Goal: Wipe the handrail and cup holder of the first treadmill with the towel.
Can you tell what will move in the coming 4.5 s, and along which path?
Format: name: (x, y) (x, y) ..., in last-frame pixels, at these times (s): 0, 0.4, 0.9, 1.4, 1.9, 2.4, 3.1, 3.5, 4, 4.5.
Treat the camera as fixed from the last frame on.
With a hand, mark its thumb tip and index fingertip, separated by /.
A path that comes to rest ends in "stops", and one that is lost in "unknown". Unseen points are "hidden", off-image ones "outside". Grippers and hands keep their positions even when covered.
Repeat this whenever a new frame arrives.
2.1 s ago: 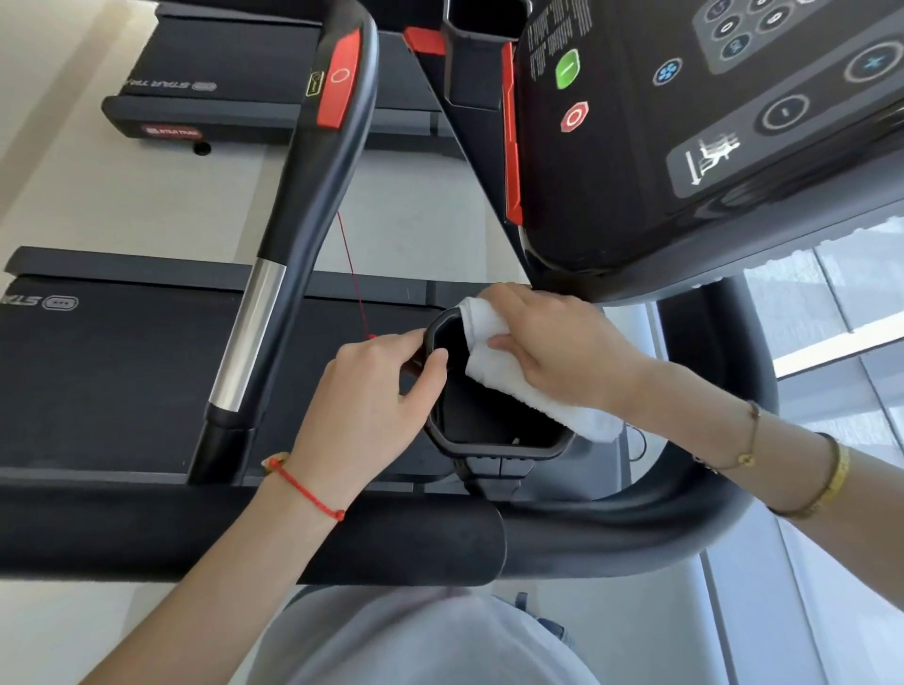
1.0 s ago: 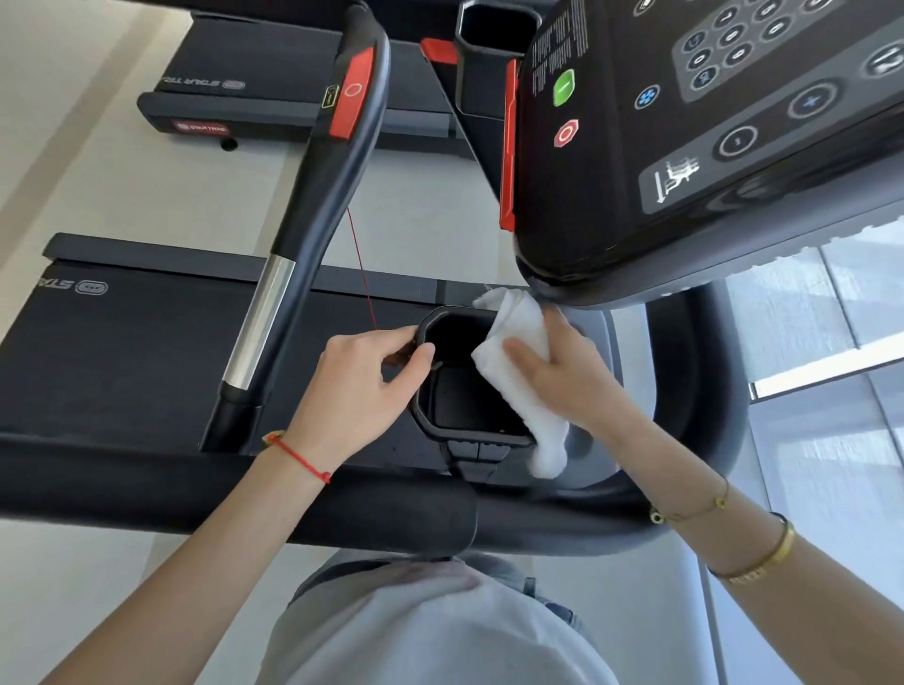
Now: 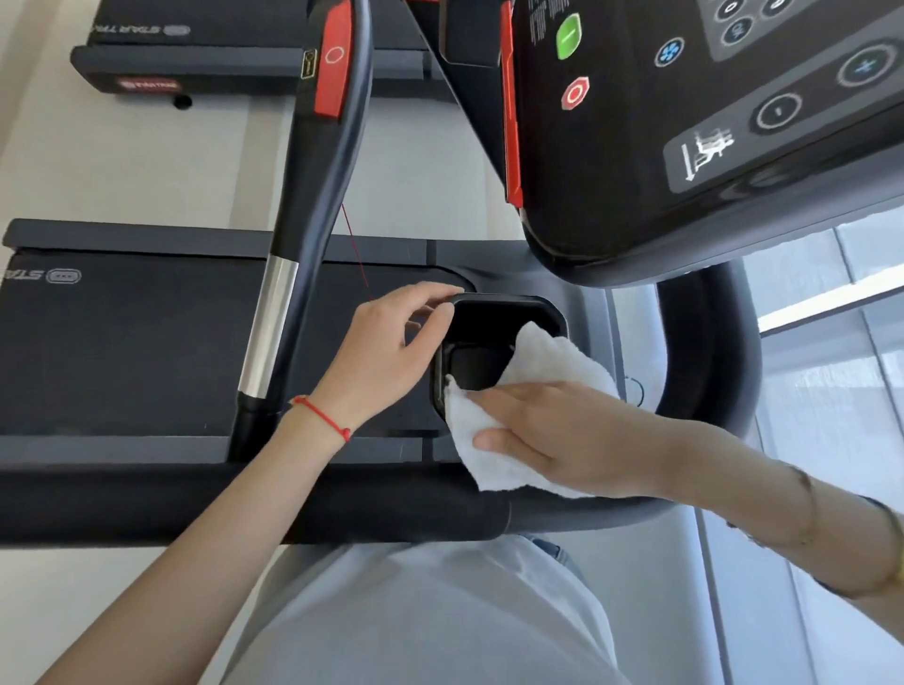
white towel: (530, 395) (544, 387) (531, 392) (539, 380) (540, 371) (536, 366) (535, 387) (537, 378) (497, 318) (505, 302)
left hand: (445, 308)/(463, 288) (455, 312)/(469, 285) (457, 316)/(467, 279) (457, 327)/(454, 283) (449, 336)/(449, 304) (449, 337)/(454, 312) (444, 330)/(453, 307) (445, 330)/(455, 309) (433, 324)/(468, 315) (434, 326)/(459, 312)
right hand: (475, 430)/(461, 399) (499, 459)/(471, 396) (484, 452)/(472, 404) (535, 411)/(540, 377) (530, 388)/(540, 373) (522, 382)/(535, 379) (485, 442)/(491, 415) (501, 437)/(536, 409) (469, 314)/(498, 276) (516, 292)/(507, 235)

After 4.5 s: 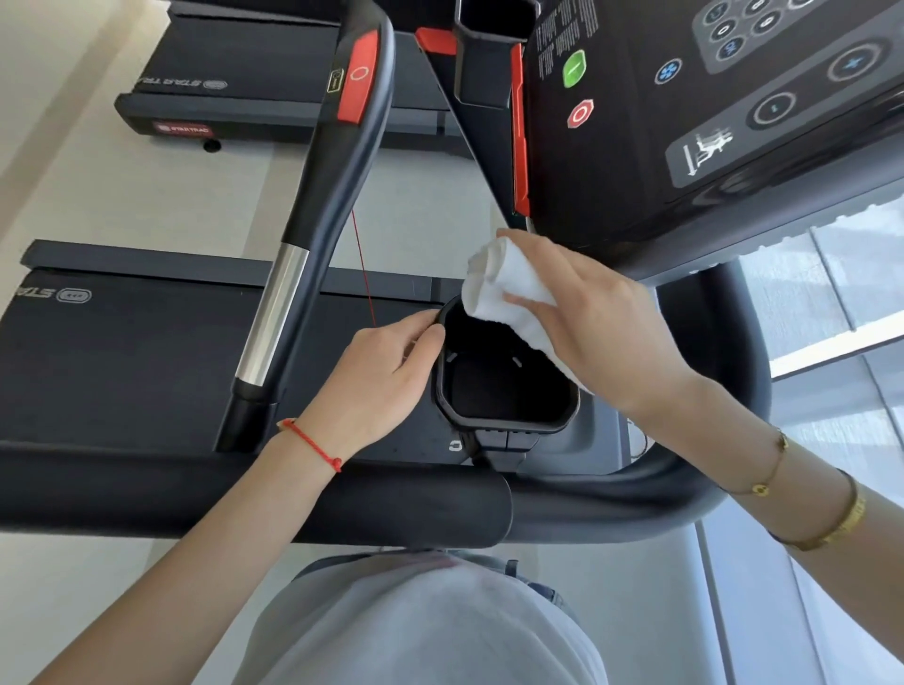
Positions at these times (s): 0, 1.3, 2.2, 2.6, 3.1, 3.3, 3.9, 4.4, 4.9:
white towel: (508, 297) (477, 313) (503, 358) (523, 346) (519, 354) (527, 377) (515, 405) (505, 357) (526, 354)
left hand: (438, 322)/(462, 314) (444, 337)/(456, 320) (446, 343)/(457, 300) (445, 341)/(447, 295) (443, 341)/(443, 292) (445, 339)/(446, 292) (441, 333)/(451, 293) stops
right hand: (520, 285)/(513, 232) (479, 324)/(490, 285) (528, 363)/(480, 350) (518, 385)/(509, 385) (494, 382)/(492, 367) (495, 351)/(497, 347) (471, 413)/(473, 382) (543, 337)/(496, 352) (496, 396)/(491, 401)

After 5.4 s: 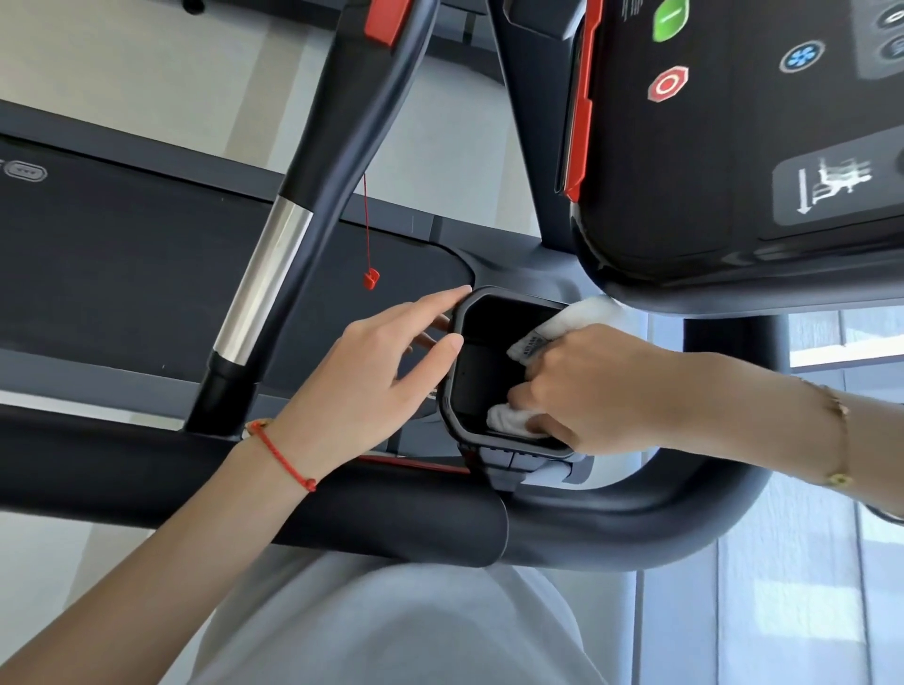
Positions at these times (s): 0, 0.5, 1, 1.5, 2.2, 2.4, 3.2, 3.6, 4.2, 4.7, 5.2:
white towel: (544, 362) (541, 334) (538, 298) (535, 380) (474, 454) (474, 399) (491, 486) (539, 470) (540, 466) (542, 467) (549, 549)
left hand: (453, 335)/(468, 282) (456, 339)/(469, 283) (454, 337)/(472, 287) (452, 339)/(471, 288) (400, 360)/(439, 319) (398, 361)/(422, 310) (396, 368)/(427, 330) (436, 352)/(462, 311) (462, 370)/(466, 292) (460, 376)/(465, 296) (414, 456)/(437, 395)
right hand: (524, 410)/(527, 409) (536, 349)/(520, 377) (507, 359)/(494, 355) (517, 362)/(509, 368) (424, 465)/(422, 362) (440, 366)/(430, 285) (488, 487)/(430, 423) (507, 455)/(476, 398) (494, 452)/(471, 415) (490, 458)/(472, 406) (531, 550)/(497, 474)

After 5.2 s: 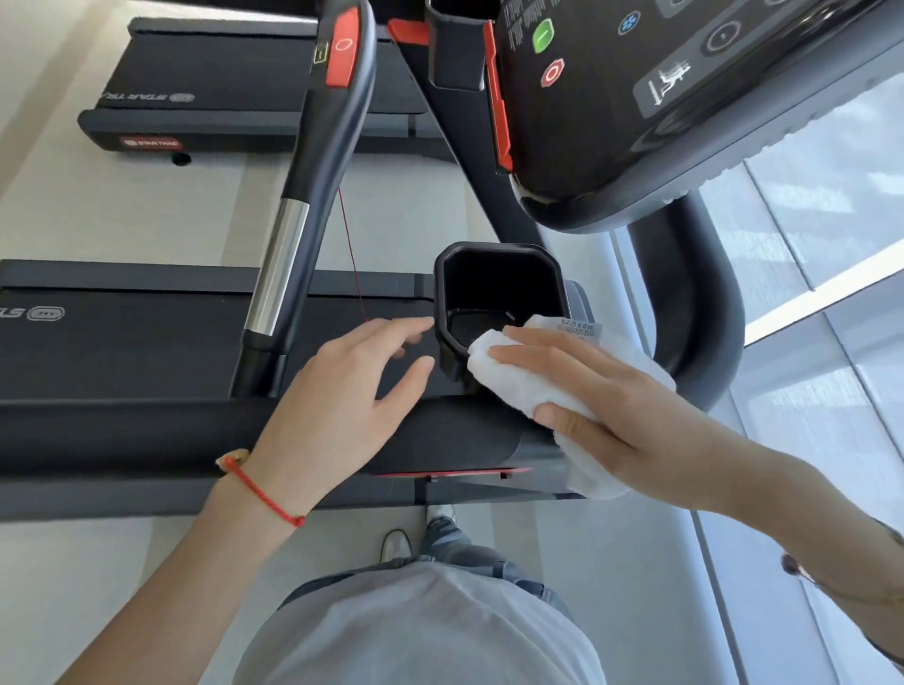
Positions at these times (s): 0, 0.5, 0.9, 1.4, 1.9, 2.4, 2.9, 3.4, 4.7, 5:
white towel: (554, 395) (541, 447) (531, 452) (516, 455) (364, 449) (177, 442) outside (53, 441) outside outside
left hand: (426, 360)/(434, 316) (397, 400)/(404, 384) (395, 398)/(403, 399) (386, 401)/(389, 393) (243, 416)/(252, 397) outside/(26, 399) outside outside outside outside
right hand: (539, 400)/(495, 348) (522, 450)/(516, 371) (503, 459)/(503, 384) (484, 458)/(487, 385) (317, 441)/(333, 379) (119, 410)/(161, 381) outside outside/(66, 380) outside outside

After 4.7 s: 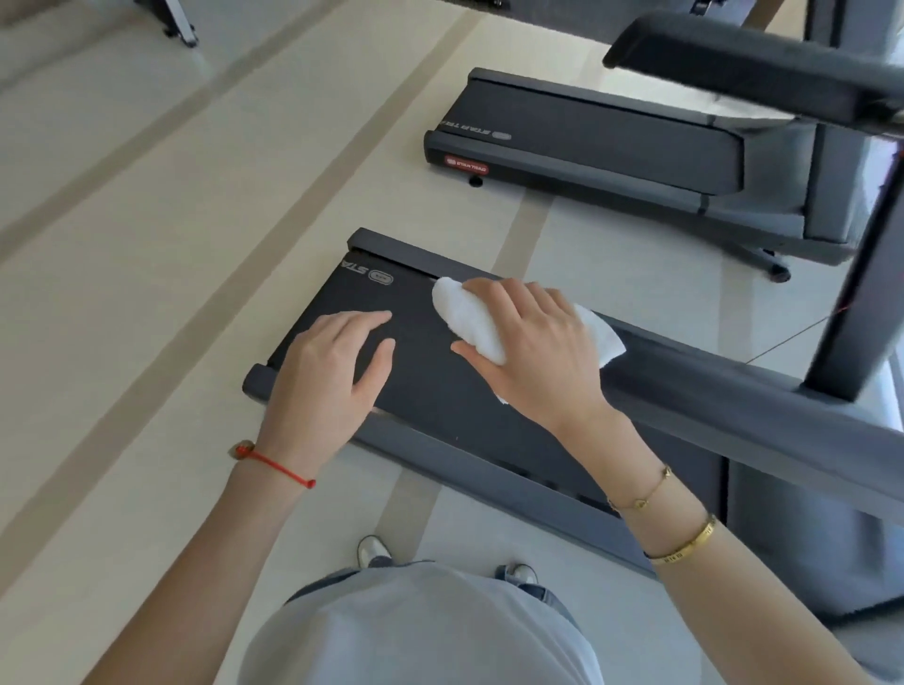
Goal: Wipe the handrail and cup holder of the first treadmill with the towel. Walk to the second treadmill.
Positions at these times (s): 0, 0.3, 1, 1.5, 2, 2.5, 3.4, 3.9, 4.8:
white towel: (501, 332) (332, 361) (124, 277) (12, 175) outside outside outside outside outside
left hand: (383, 347)/(382, 322) (206, 373)/(210, 350) outside outside outside outside outside outside outside
right hand: (462, 337)/(480, 293) (291, 366)/(305, 324) (80, 287)/(92, 258) outside outside outside outside outside outside

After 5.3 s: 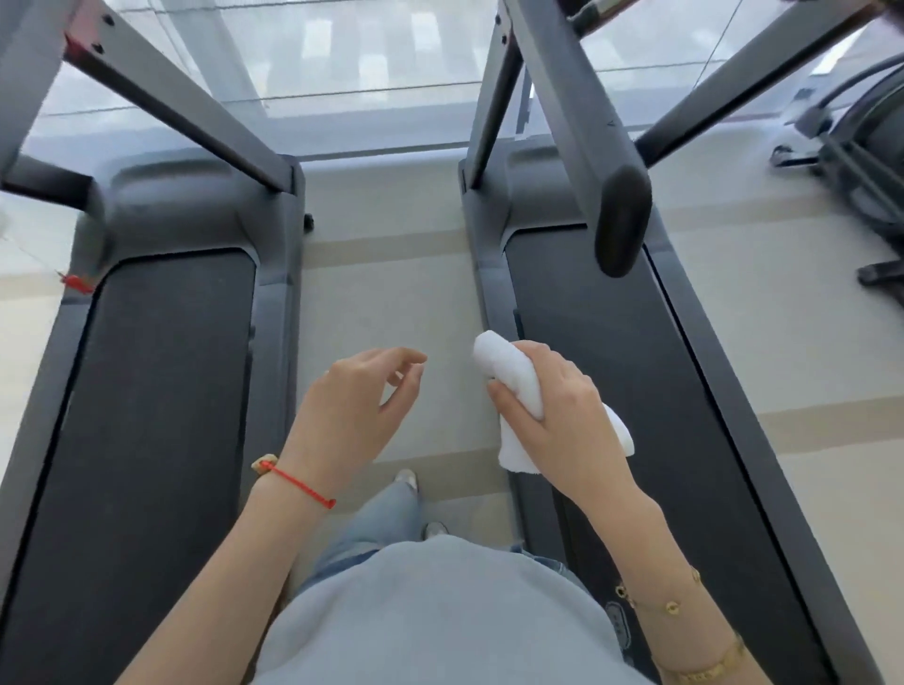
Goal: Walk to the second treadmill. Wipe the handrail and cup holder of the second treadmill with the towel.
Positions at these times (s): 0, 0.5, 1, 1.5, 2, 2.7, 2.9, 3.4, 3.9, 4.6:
white towel: (525, 400) (569, 307) (567, 281) (553, 246) (503, 160) (578, 72) (625, 101) (608, 139) (589, 130) (562, 69)
left hand: (413, 362)/(422, 359) (498, 240)/(505, 245) (521, 212)/(528, 218) (515, 188)/(526, 193) (501, 110)/(513, 119) (542, 51)/(556, 60) (559, 59)/(571, 67) (575, 83)/(596, 83) (583, 83)/(601, 86) outside/(568, 6)
right hand: (493, 381)/(508, 352) (548, 288)/(565, 276) (547, 261)/(563, 256) (541, 224)/(561, 221) (503, 144)/(528, 143) (595, 47)/(629, 52) (645, 68)/(676, 83) (645, 107)/(624, 138) (609, 92)/(619, 136) (576, 35)/(583, 83)

